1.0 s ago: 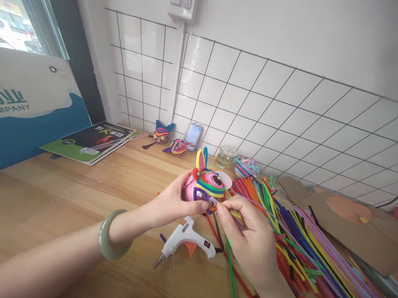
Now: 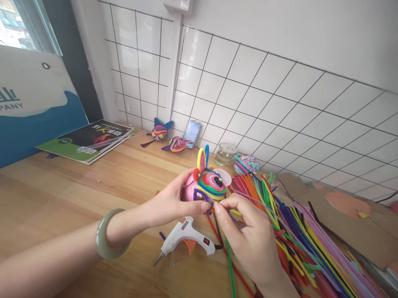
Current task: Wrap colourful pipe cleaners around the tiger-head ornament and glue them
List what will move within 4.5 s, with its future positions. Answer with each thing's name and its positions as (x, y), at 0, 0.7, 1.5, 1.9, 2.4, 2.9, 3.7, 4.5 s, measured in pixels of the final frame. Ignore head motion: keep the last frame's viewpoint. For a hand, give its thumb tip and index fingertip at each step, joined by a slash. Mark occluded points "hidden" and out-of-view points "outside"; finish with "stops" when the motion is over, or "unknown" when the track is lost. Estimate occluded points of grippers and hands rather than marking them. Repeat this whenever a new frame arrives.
left hand: (214, 205)/(210, 177) (210, 200)/(208, 177) (208, 201)/(206, 183) (207, 195)/(207, 178) (206, 194)/(209, 177) (206, 195)/(210, 182) (207, 197)/(213, 183) (206, 199)/(211, 184)
right hand: (218, 205)/(218, 217) (216, 205)/(217, 219) (213, 206)/(211, 217) (215, 203)/(215, 208) (218, 202)/(215, 209) (218, 202)/(216, 210) (218, 201)/(215, 209) (219, 203)/(217, 212)

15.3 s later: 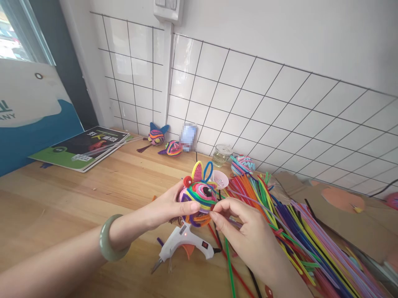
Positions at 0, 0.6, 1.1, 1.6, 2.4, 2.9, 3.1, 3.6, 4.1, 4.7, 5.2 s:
colourful tiger-head ornament: (198, 197) (187, 180) (180, 174) (178, 170) (185, 178) (182, 174) (182, 172) (177, 168) (173, 164) stops
long lilac pipe cleaner: (206, 209) (225, 198) (223, 170) (220, 159) (255, 209) (253, 234) (256, 234) (259, 229) (259, 222) (255, 224) (255, 225)
white hot glue gun: (180, 237) (180, 237) (179, 239) (190, 226) (251, 191) (247, 195) (265, 181) (252, 188) (247, 197) (240, 207) (242, 208)
short dark purple pipe cleaner scrap: (160, 241) (160, 241) (160, 241) (169, 228) (204, 199) (237, 173) (259, 154) (235, 160) (225, 169) (213, 180) (216, 180)
left hand: (203, 206)/(207, 190) (195, 183)/(198, 171) (180, 165)/(189, 165) (175, 160)/(186, 163) (192, 187)/(195, 171) (190, 182)/(190, 167) (185, 182)/(191, 167) (181, 180)/(186, 163) stops
right hand: (212, 210)/(213, 220) (228, 232)/(228, 232) (191, 242)/(198, 244) (196, 231)/(195, 229) (235, 198)/(237, 192) (227, 200)/(225, 192) (236, 197)/(237, 196) (246, 202)/(230, 208) unknown

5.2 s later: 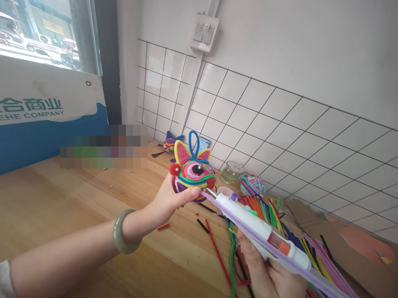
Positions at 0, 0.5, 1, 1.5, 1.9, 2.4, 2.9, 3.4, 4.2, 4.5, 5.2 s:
colourful tiger-head ornament: (194, 176) (194, 176) (194, 176) (193, 176) (192, 172) (186, 170) (175, 163) (186, 172) (210, 203) (211, 206) (212, 206)
long lilac pipe cleaner: (274, 249) (275, 250) (275, 250) (281, 245) (292, 232) (247, 139) (205, 133) (227, 145) (286, 244) (283, 237) (285, 236)
white hot glue gun: (257, 230) (256, 230) (257, 229) (268, 220) (276, 205) (279, 219) (228, 237) (194, 248) (191, 251) stops
short dark purple pipe cleaner scrap: (234, 197) (233, 197) (233, 197) (248, 191) (273, 176) (277, 197) (214, 228) (174, 248) stops
left hand: (201, 190)/(204, 174) (201, 189)/(204, 175) (200, 190)/(203, 175) (200, 187)/(203, 170) (194, 179)/(199, 169) (180, 160)/(192, 160) (174, 154)/(178, 153) (185, 162)/(192, 163) (224, 213)/(219, 200) (224, 217)/(224, 198) (224, 218)/(219, 202)
right hand: (241, 241)/(237, 229) (241, 238)/(236, 223) (241, 238)/(235, 223) (255, 234)/(244, 247) (280, 213)/(264, 214) (283, 223)/(263, 236) unknown

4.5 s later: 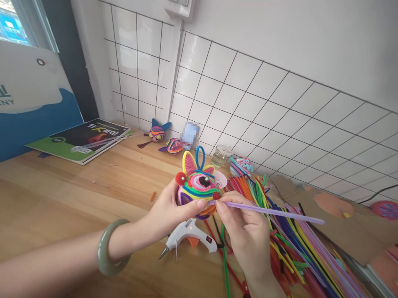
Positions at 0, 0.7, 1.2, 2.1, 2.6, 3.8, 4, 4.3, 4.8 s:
colourful tiger-head ornament: (198, 190) (199, 191) (200, 188) (198, 190) (196, 189) (168, 152) (167, 153) (161, 145) (153, 136)
long lilac pipe cleaner: (266, 211) (268, 210) (267, 204) (265, 210) (262, 209) (215, 131) (214, 132) (204, 121) (192, 109)
short dark purple pipe cleaner scrap: (167, 233) (167, 233) (167, 233) (167, 233) (167, 233) (167, 233) (167, 228) (167, 215) hidden
left hand: (210, 200)/(210, 182) (210, 201)/(206, 185) (201, 190)/(211, 181) (209, 201)/(210, 193) (209, 199)/(207, 194) (174, 151)/(183, 143) (174, 151)/(182, 145) (166, 142)/(175, 137) (154, 130)/(165, 126)
right hand: (218, 201)/(216, 209) (218, 202)/(217, 209) (215, 197)/(215, 202) (210, 200)/(209, 207) (209, 201)/(207, 203) (178, 226)/(177, 232) (168, 232)/(169, 240) (169, 206)/(168, 214) (171, 178)/(175, 179)

